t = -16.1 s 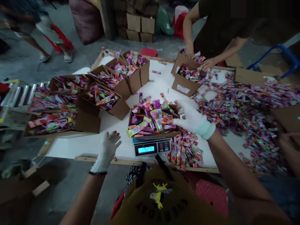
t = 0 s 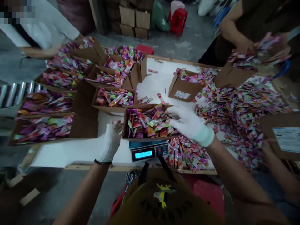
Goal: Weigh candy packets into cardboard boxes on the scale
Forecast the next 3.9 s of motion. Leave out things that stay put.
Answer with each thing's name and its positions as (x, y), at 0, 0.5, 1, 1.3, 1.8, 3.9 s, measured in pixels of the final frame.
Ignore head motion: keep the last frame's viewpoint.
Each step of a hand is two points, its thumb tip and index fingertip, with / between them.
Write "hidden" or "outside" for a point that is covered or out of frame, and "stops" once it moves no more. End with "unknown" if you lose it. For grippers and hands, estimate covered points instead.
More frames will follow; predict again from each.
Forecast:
open cardboard box of candy packets: (150, 123) (150, 130) stops
handful of candy packets: hidden (151, 121) (191, 90) (201, 124) hidden hidden
right hand: (163, 123)/(160, 116) (150, 129)/(147, 117) (180, 116)/(180, 106) (204, 129)/(208, 132) (197, 124)/(193, 120) (174, 128)/(173, 132)

